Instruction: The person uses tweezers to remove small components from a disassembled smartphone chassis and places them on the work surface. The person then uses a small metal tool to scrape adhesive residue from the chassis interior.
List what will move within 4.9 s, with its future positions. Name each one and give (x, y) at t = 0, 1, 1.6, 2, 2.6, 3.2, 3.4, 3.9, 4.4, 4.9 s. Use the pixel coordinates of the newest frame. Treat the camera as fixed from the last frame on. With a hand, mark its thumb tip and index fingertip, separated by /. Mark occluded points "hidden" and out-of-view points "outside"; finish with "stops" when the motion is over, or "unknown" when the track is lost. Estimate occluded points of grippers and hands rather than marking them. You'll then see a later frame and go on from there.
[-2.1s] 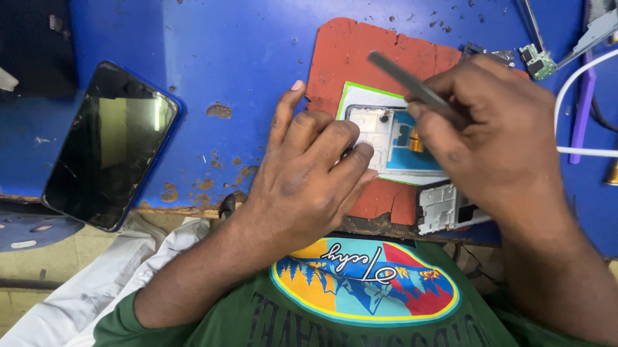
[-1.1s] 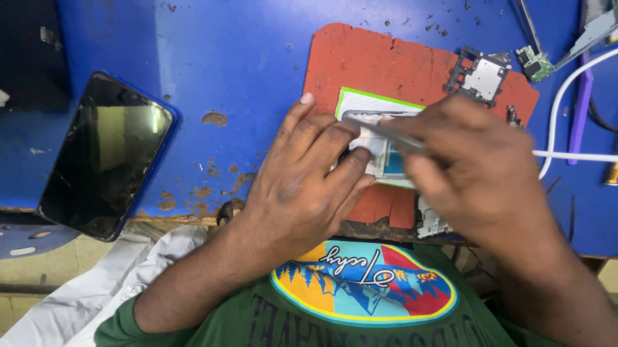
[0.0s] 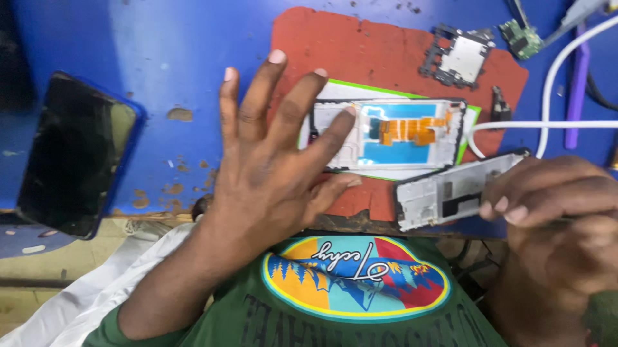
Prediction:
metal tweezers: hidden (503, 228) (454, 243) (486, 254) (480, 231) (475, 227) (475, 225) (484, 226) (497, 213) (479, 227)
phone display frame with blue film and orange flex cable: (388, 135) (341, 90) (336, 69) stops
bare gray phone chassis: (462, 190) (441, 168) (437, 163) (443, 164) (441, 163) (439, 165) (439, 164) (436, 163) (435, 171) (437, 155)
left hand: (356, 181)/(349, 117) (375, 214)/(401, 143) (379, 205)/(382, 122) (391, 205)/(375, 105) (390, 211)/(374, 110) (384, 216)/(381, 114) (385, 214)/(382, 114) (372, 208)/(385, 126) (353, 211)/(352, 191) (367, 202)/(378, 133)
right hand: (579, 226)/(526, 210) (432, 205)/(467, 195) (399, 211)/(422, 199) (417, 205)/(442, 204) (412, 200)/(448, 188) (410, 202)/(447, 186) (410, 200)/(444, 186) (422, 198)/(445, 184) (457, 203)/(483, 201) (408, 190)/(439, 187)

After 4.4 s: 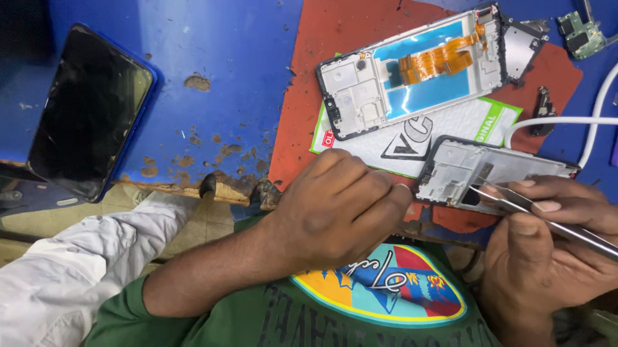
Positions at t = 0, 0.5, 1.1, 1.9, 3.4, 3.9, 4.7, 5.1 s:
metal tweezers: (565, 229) (539, 241) (507, 252) (511, 248) (519, 250) (506, 251) (535, 218) (541, 229)
bare gray phone chassis: (494, 176) (499, 159) (511, 157) (513, 156) (513, 157) (509, 156) stops
left hand: (399, 211)/(403, 191) (415, 203)/(446, 131) (421, 196)/(456, 109) (426, 198)/(459, 108) (432, 200)/(461, 108) (426, 191)/(458, 106) (428, 205)/(460, 114) (427, 204)/(458, 112)
right hand: (520, 214)/(545, 213) (458, 193)/(496, 193) (441, 204)/(464, 198) (438, 195)/(463, 186) (446, 198)/(461, 193) (435, 194)/(470, 186) (453, 180)/(500, 184) (456, 179)/(494, 181)

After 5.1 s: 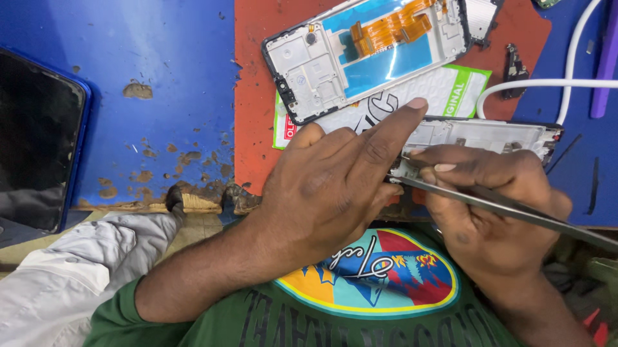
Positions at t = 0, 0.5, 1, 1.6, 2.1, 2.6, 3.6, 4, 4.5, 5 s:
metal tweezers: (512, 214) (504, 230) (509, 226) (516, 203) (512, 199) (510, 209) (513, 195) (509, 213) (494, 228) (510, 215)
bare gray phone chassis: (475, 141) (474, 145) (473, 146) (475, 135) (473, 131) (473, 133) (474, 127) (474, 132) stops
right hand: (427, 170)/(463, 169) (414, 185)/(446, 180) (432, 183)/(459, 176) (450, 183)/(455, 178) (439, 175)/(444, 170) (432, 175)/(446, 174) (427, 178)/(450, 173) (418, 181)/(442, 179) (412, 192)/(430, 185) (426, 174)/(441, 177)

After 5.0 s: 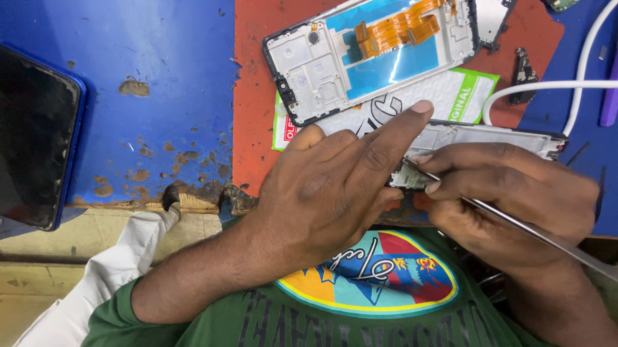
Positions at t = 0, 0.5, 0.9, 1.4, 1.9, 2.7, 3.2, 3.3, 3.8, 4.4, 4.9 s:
metal tweezers: (512, 220) (509, 215) (513, 210) (520, 216) (476, 262) (464, 238) (463, 222) (463, 221) (475, 218) (497, 203) (506, 193)
phone display frame with blue film and orange flex cable: (371, 46) (371, 46) (371, 46) (371, 46) (371, 46) (456, 64) (456, 47) (455, 47) (458, 46) stops
bare gray phone chassis: (477, 138) (473, 137) (472, 138) (472, 144) (534, 143) stops
left hand: (404, 203)/(416, 106) (405, 203)/(415, 105) (404, 204)/(415, 106) (402, 202)/(415, 106) (358, 178)/(352, 118) (371, 164)/(380, 95) (366, 161)/(380, 108) (365, 162)/(381, 110) (365, 164)/(380, 115) (366, 162)/(381, 116) (366, 168)/(383, 119)
right hand: (428, 176)/(443, 180) (428, 175)/(441, 176) (430, 172)/(443, 174) (446, 180)/(459, 181) (434, 227)/(448, 222) (399, 177)/(422, 184) (392, 172)/(416, 172) (391, 171)/(416, 172) (398, 166)/(420, 168) (408, 168)/(432, 158) (419, 156)/(446, 148)

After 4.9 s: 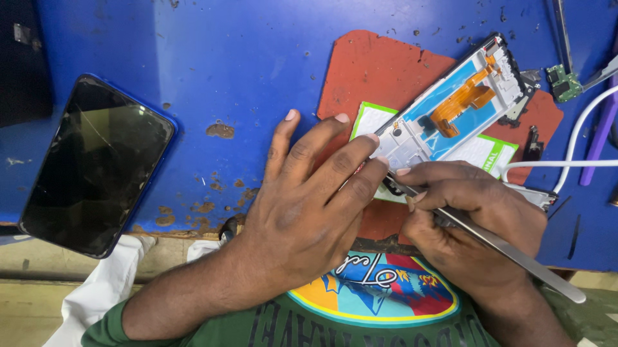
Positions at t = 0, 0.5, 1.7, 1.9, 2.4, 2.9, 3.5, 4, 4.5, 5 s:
metal tweezers: (483, 236) (479, 227) (493, 233) (487, 236) (482, 238) (466, 254) (473, 247) (478, 240) (479, 231) (482, 225)
left hand: (359, 204)/(378, 163) (357, 211)/(377, 175) (356, 197)/(362, 171) (356, 197)/(364, 170) (356, 198)/(364, 171) (355, 200)/(363, 173) (354, 199)/(364, 172) (355, 199)/(365, 171) (359, 198)/(366, 169) (356, 209)/(374, 179)
right hand: (407, 196)/(431, 192) (406, 192)/(429, 186) (415, 200)/(447, 194) (411, 201)/(433, 202) (409, 197)/(432, 205) (404, 207)/(425, 214) (398, 204)/(421, 209) (400, 210)/(417, 213) (401, 210)/(419, 203) (400, 197)/(441, 187)

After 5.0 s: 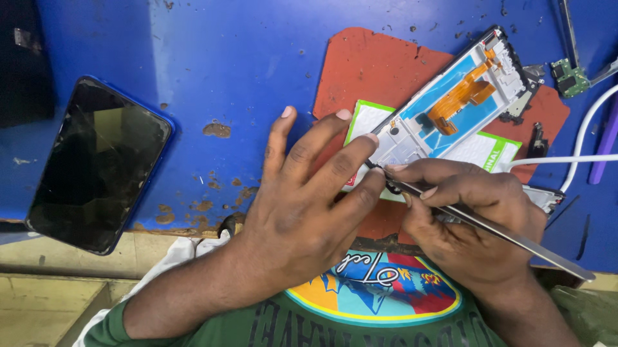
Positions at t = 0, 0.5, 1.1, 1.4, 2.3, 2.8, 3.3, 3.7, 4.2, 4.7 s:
metal tweezers: (485, 224) (497, 222) (529, 215) (500, 234) (503, 267) (483, 252) (454, 231) stops
phone display frame with blue film and orange flex cable: (447, 108) (457, 107) (438, 110) (429, 108) (409, 148) (421, 163) (423, 158) stops
left hand: (358, 209)/(375, 178) (367, 201)/(382, 173) (383, 207)/(371, 146) (372, 190)/(376, 131) (355, 198)/(374, 133) (356, 208)/(366, 140) (355, 208)/(356, 132) (357, 208)/(355, 132) (358, 207)/(358, 126) unknown
right hand: (402, 196)/(442, 186) (416, 195)/(459, 186) (473, 191)/(515, 194) (436, 203)/(468, 205) (427, 230)/(448, 224) (416, 211)/(442, 213) (390, 194)/(409, 189) stops

